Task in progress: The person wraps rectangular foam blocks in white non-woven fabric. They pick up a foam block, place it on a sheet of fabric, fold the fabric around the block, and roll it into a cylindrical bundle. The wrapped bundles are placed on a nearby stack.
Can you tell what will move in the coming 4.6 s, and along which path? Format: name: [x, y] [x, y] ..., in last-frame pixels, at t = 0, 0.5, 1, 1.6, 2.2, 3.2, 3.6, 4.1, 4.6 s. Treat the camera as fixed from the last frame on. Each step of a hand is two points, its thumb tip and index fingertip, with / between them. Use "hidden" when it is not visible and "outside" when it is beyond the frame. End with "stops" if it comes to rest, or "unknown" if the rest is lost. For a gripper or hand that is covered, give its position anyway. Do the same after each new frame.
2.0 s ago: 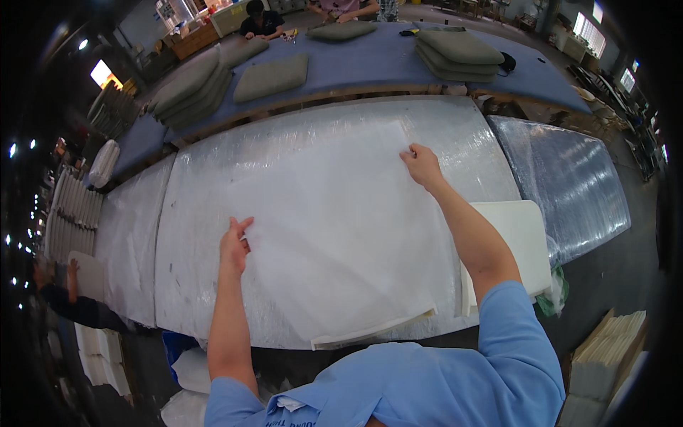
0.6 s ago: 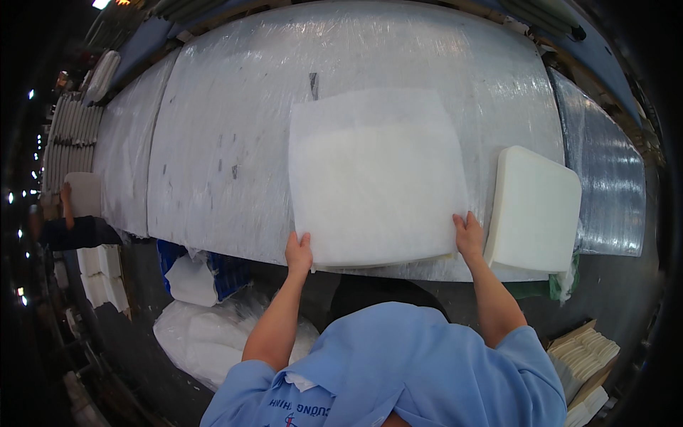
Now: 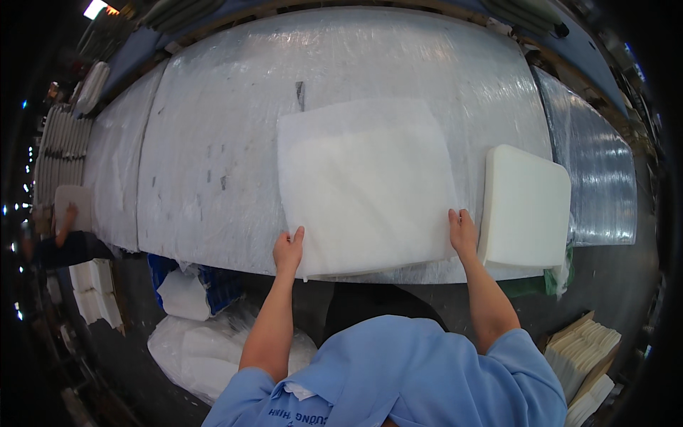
left hand: [300, 229]/[292, 239] [286, 235]/[288, 241] [284, 232]/[287, 239] [278, 190]/[282, 205] [279, 192]/[285, 204] [272, 157]/[275, 167] [273, 162]/[277, 174] [276, 162]/[280, 172] [284, 138]/[289, 154]
right hand: [452, 210]/[458, 218] [453, 212]/[455, 221] [455, 210]/[455, 217] [446, 179]/[450, 190] [450, 182]/[452, 193] [451, 153]/[452, 162] [448, 159]/[448, 168] [444, 159]/[445, 168] [429, 121]/[436, 140]

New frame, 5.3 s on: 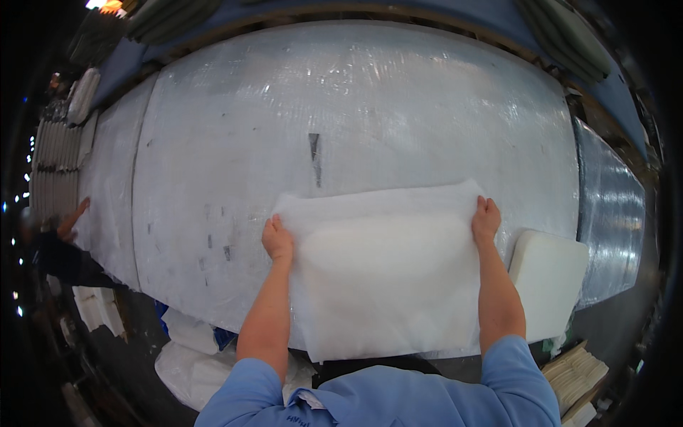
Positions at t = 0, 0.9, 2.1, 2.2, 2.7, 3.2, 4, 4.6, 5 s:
left hand: [273, 212]/[275, 221] [299, 289]/[300, 290] [311, 323]/[307, 317] [306, 323]/[303, 317] [297, 330]/[299, 326] [292, 303]/[298, 308] [301, 303]/[302, 307] [277, 290]/[292, 293] [287, 263]/[292, 271]
right hand: [481, 195]/[481, 207] [466, 269]/[473, 268] [466, 305]/[469, 301] [467, 304]/[468, 301] [477, 303]/[471, 307] [479, 294]/[477, 302] [465, 293]/[468, 298] [476, 285]/[471, 286] [477, 265]/[478, 273]

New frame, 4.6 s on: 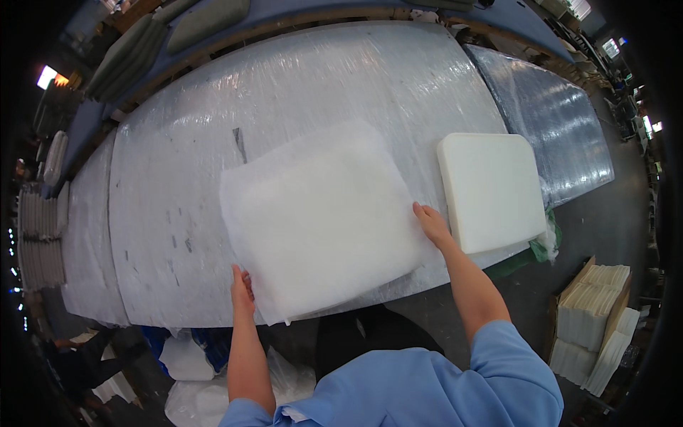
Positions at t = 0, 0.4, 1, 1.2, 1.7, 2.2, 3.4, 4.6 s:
left hand: [234, 262]/[251, 269] [238, 239]/[245, 247] [241, 244]/[247, 253] [233, 242]/[245, 248] [227, 202]/[234, 210] [222, 211]/[227, 220] [265, 283]/[269, 280] [269, 286]/[265, 286]
right hand: [414, 204]/[416, 212] [405, 185]/[413, 194] [406, 190]/[412, 199] [412, 172]/[411, 182] [385, 142]/[392, 154] [396, 147]/[403, 159] [421, 226]/[422, 233] [413, 229]/[417, 228]

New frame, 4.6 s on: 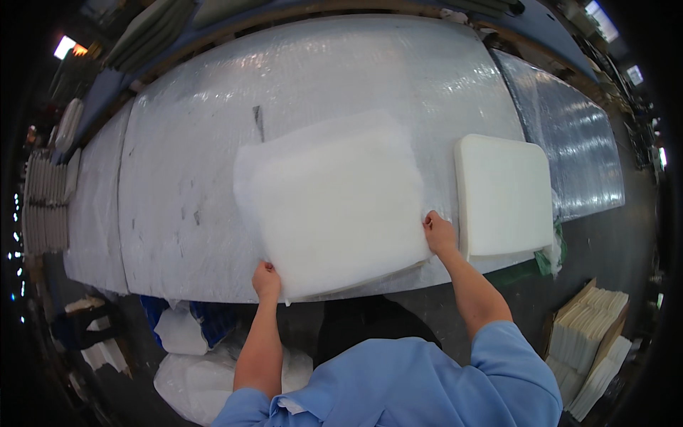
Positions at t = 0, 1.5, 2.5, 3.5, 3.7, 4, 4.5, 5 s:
left hand: [273, 265]/[269, 265] [272, 257]/[281, 263] [254, 222]/[254, 224] [260, 235]/[272, 237] [256, 230]/[272, 236] [255, 225]/[273, 227] [250, 212]/[250, 216] [254, 196]/[257, 201]
right hand: [423, 224]/[427, 223] [425, 222]/[419, 238] [419, 190]/[424, 195] [411, 203]/[411, 207] [411, 195]/[407, 211] [422, 194]/[412, 217] [423, 181]/[424, 182] [422, 176]/[423, 181]

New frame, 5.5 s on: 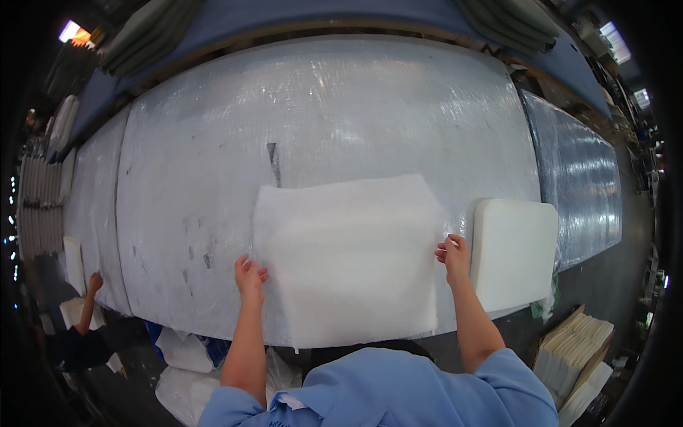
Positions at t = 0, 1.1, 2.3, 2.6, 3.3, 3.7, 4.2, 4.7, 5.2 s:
white non-woven fabric sheet: [350, 259] [345, 261] [356, 261] [351, 259] [359, 270] [368, 313] [343, 344] [341, 340] [322, 337]
cream rectangular foam block: [353, 272] [353, 272] [353, 272] [353, 272] [358, 281] [366, 320] [340, 345] [339, 341] [330, 338]
left hand: [254, 260]/[248, 255] [264, 254]/[281, 254] [266, 226]/[266, 229] [253, 245]/[260, 247] [261, 250]/[273, 249] [243, 301]/[262, 288] [204, 312]/[228, 300] [202, 278]/[238, 265] [265, 358]/[258, 333]
right hand: [447, 236]/[442, 238] [434, 226]/[419, 248] [433, 211]/[435, 217] [453, 223]/[447, 223] [452, 244]/[437, 244] [479, 290]/[458, 276] [432, 360]/[430, 336] [420, 371]/[428, 345] [430, 373]/[421, 343]

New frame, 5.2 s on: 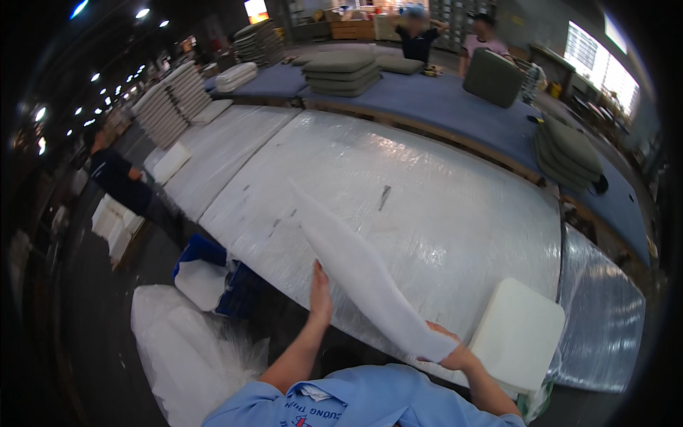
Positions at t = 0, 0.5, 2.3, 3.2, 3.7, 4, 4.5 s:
white non-woven fabric sheet: [363, 280] [326, 300] [351, 289] [358, 289] [368, 285] stops
cream rectangular foam block: [365, 288] [351, 290] hidden hidden hidden hidden hidden
left hand: [316, 269]/[317, 263] [364, 294]/[369, 286] [361, 293]/[362, 276] [371, 290]/[366, 280] [383, 284]/[376, 274] stops
right hand: [420, 355]/[425, 323] [357, 273]/[366, 287] [361, 278]/[352, 282] [389, 315]/[383, 318] [329, 225]/[333, 232] [325, 227]/[329, 232] [395, 273]/[391, 293]

